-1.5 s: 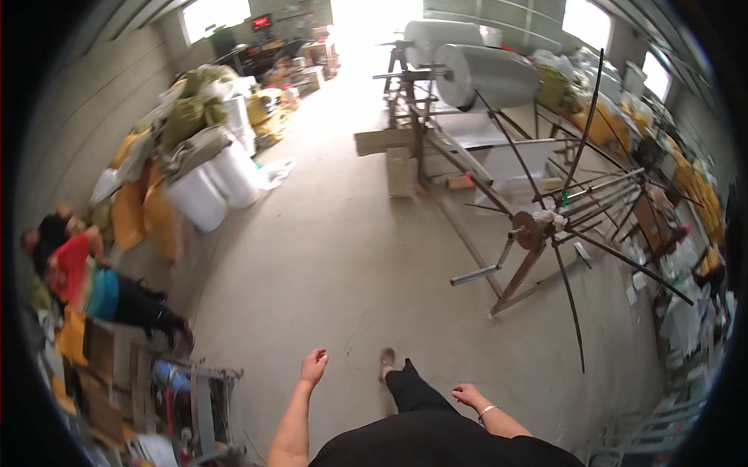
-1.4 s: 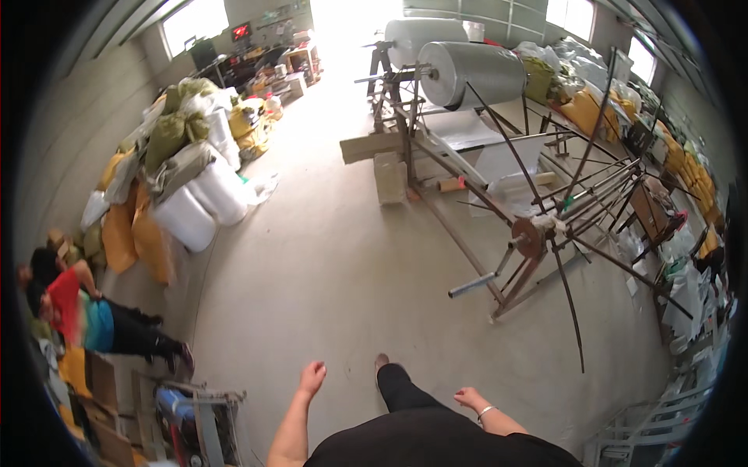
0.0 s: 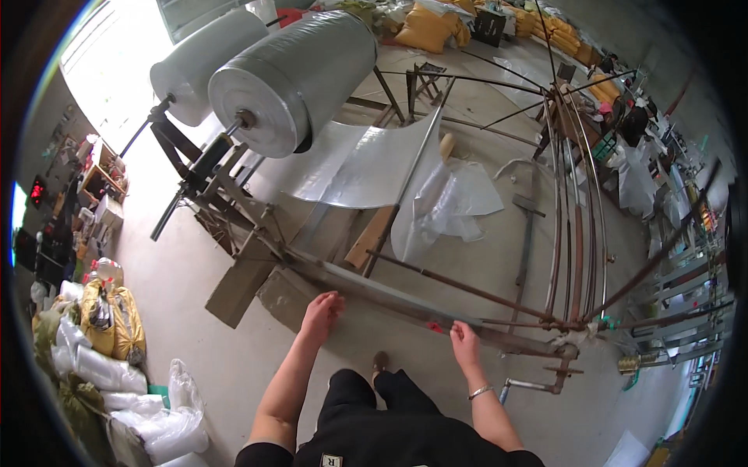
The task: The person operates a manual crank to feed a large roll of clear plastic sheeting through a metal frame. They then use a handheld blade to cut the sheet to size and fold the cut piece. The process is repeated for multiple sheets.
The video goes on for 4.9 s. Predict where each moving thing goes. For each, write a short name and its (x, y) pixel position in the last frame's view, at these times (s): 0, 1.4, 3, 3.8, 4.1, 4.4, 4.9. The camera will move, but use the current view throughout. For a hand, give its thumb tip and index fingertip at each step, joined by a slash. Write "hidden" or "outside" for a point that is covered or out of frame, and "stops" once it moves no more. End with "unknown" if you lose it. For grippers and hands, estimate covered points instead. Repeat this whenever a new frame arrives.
clear plastic sheeting: (356, 167) (377, 138) (440, 106) (563, 177) (556, 210) (555, 219) (547, 229)
left hand: (332, 297)/(337, 293) (398, 184)/(402, 184) (426, 36)/(431, 39) (605, 234)/(611, 228) (579, 272)/(585, 270) (571, 271)/(575, 266) (575, 259)/(573, 255)
right hand: (452, 333)/(457, 324) (406, 207)/(382, 214) (434, 338)/(444, 325) (456, 438)/(461, 436) (478, 456)/(481, 454) outside outside

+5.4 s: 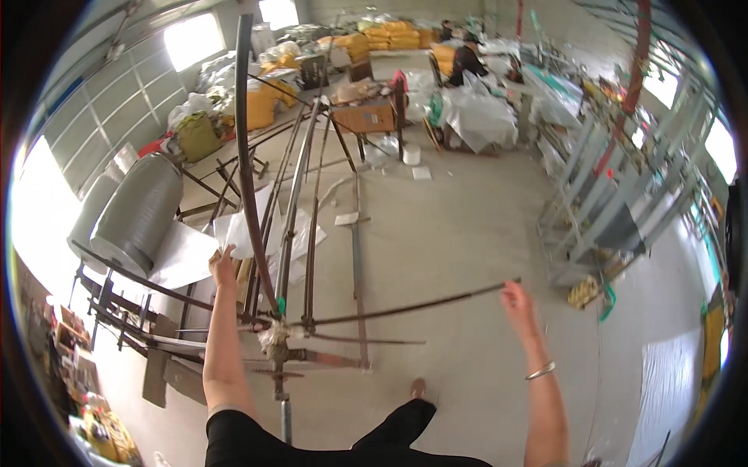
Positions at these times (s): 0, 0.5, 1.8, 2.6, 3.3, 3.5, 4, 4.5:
clear plastic sheeting: (210, 245) (233, 223) (271, 226) (271, 207) (270, 172) (274, 176) (253, 176) (253, 188)
spoked metal winding reel with hand crank: (292, 210) (292, 210) (308, 204) (306, 188) (306, 188) (306, 188) (304, 180) (310, 190)
left hand: (236, 244)/(237, 248) (253, 249)/(250, 246) (448, 294)/(446, 305) (320, 252)/(318, 250) (328, 226)/(328, 224) (322, 215)/(323, 213) (271, 218)/(274, 216) (278, 240)/(283, 245)
right hand: (507, 301)/(511, 288) (334, 232)/(324, 215) (316, 222)/(315, 225) (329, 217)/(329, 221) (300, 110)/(299, 114) (328, 128)/(328, 131) (303, 138)/(307, 143) (301, 144)/(303, 150)

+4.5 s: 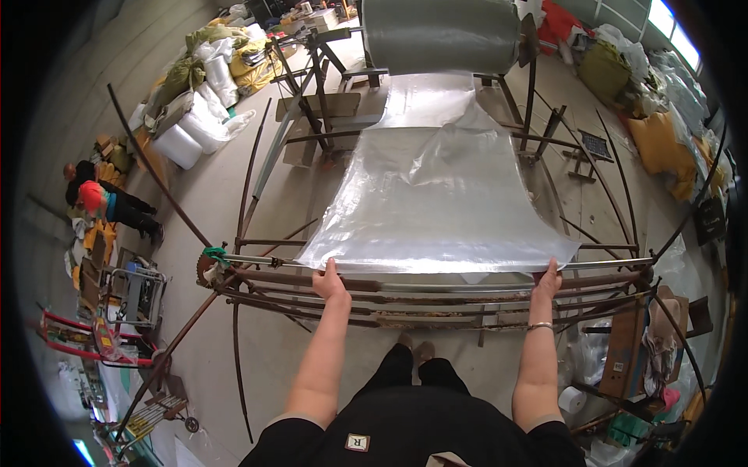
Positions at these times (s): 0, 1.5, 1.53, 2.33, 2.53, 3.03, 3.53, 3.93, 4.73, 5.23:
clear plastic sheeting: (435, 193) (451, 220) (452, 220) (429, 204) (414, 210) (397, 199) (385, 195) (401, 207) (449, 224) (454, 221)
spoked metal winding reel with hand crank: (438, 292) (446, 298) (447, 299) (420, 286) (406, 292) (374, 278) (349, 274) (360, 282) (440, 309) (447, 299)
small metal spring clip: (276, 262) (276, 262) (276, 262) (276, 262) (276, 262) (276, 262) (308, 312) (273, 355) (592, 319) (581, 309)
left hand: (330, 259)/(328, 264) (290, 300)/(310, 281) (290, 301)/(310, 282) (299, 310)/(314, 299) (299, 316)/(323, 307) (312, 309)/(335, 306) (319, 309)/(339, 307) (318, 311)/(335, 309) (298, 304)/(317, 300) (296, 295)/(317, 292)
right hand: (554, 256)/(550, 259) (578, 308)/(563, 298) (578, 309)/(564, 299) (583, 306)/(566, 294) (605, 272)/(612, 272) (315, 285)/(315, 286) (299, 318)/(302, 325) (277, 366)/(288, 374) (585, 321)/(582, 321) (570, 312)/(566, 309)

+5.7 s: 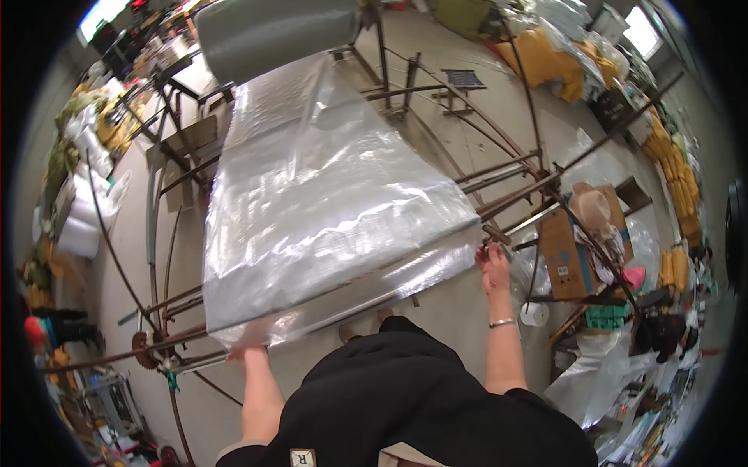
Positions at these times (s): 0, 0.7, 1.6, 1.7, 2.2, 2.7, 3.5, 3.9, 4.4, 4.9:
clear plastic sheeting: (327, 210) (298, 214) (295, 219) (294, 217) (287, 214) (275, 207) (272, 193) (253, 240) outside (206, 363)
spoked metal winding reel with hand crank: (356, 280) (340, 280) (332, 285) (331, 285) (338, 278) (317, 276) (291, 272) (289, 274) (268, 325) (296, 280)
small metal spring clip: (494, 236) (352, 280) (338, 285) (336, 285) (340, 281) hidden hidden hidden hidden hidden
left hand: (225, 346)/(243, 333) (230, 357)/(249, 341) (232, 356)/(251, 338) (231, 354)/(246, 335) (225, 362)/(238, 340) (225, 343)/(242, 332) (138, 435)/(127, 435) outside outside outside
right hand: (490, 246)/(487, 244) (367, 286)/(361, 269) (352, 292)/(344, 283) (346, 295)/(338, 282) (347, 289)/(332, 270) (347, 268)/(335, 254) (345, 254)/(334, 241) (296, 297)/(288, 283) (200, 466)/(202, 465) (254, 453)/(252, 443)

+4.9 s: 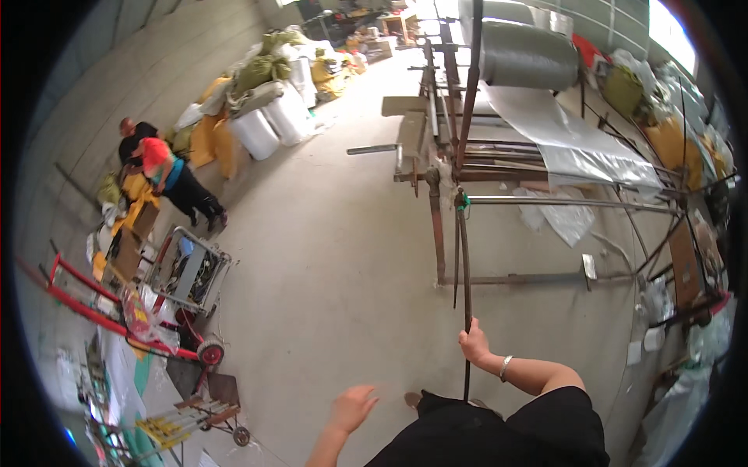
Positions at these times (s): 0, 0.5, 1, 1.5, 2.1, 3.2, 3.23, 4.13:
clear plastic sheeting: (573, 146) (580, 143) (580, 143) (478, 87) (494, 74) (474, 38) (474, 38) (542, 110)
spoked metal winding reel with hand crank: (567, 184) (567, 187) (567, 187) (502, 148) (504, 123) (461, 61) (460, 60) (537, 168)
left hand: (377, 398)/(373, 390) (292, 392)/(291, 393) (245, 300)/(247, 300) (267, 207)/(267, 211) (343, 129)/(344, 133) (453, 6)/(454, 10) (453, 4)/(456, 7) (381, 165)/(384, 176)
right hand: (464, 333)/(469, 319) (412, 334)/(419, 338) (367, 154)/(373, 164) (388, 168)/(386, 173) (380, 170)/(377, 174) (354, 168)/(352, 168) (353, 169)/(351, 169) (347, 231)/(341, 235)

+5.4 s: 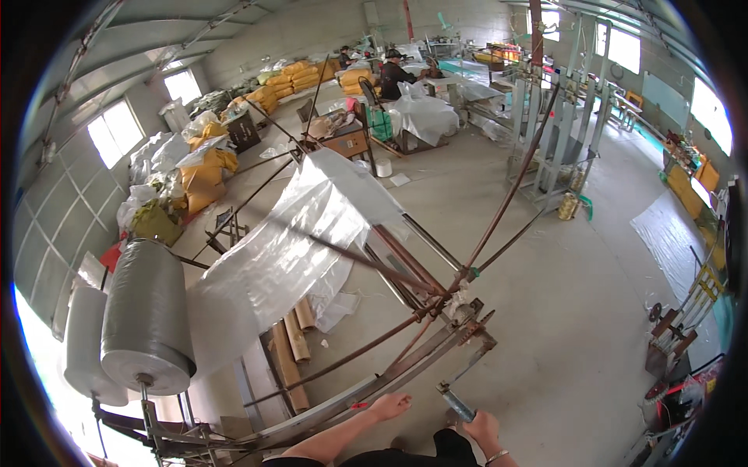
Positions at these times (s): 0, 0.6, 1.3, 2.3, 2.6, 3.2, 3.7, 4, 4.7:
clear plastic sheeting: (292, 245) (288, 251) (262, 241) (271, 241) (266, 235) (215, 225) (253, 245) (264, 245) (240, 238)
spoked metal winding reel with hand crank: (392, 233) (378, 233) (352, 221) (357, 218) (349, 215) (281, 203) (350, 219) (372, 215) (331, 215)
left hand: (409, 406)/(409, 399) (400, 390)/(402, 383) (271, 379)/(254, 368) (265, 406)/(257, 411) (257, 401)/(247, 407) (278, 276)/(260, 282) (270, 392)/(247, 378) (277, 395)/(247, 378) (295, 391)/(269, 378)
right hand: (465, 421)/(474, 419) (501, 410)/(508, 404) (535, 368)/(543, 351) (331, 221)/(329, 209) (329, 222)/(328, 209) (315, 300)/(306, 306) (483, 119)/(486, 134) (558, 147)/(559, 149) (434, 169)/(453, 146)

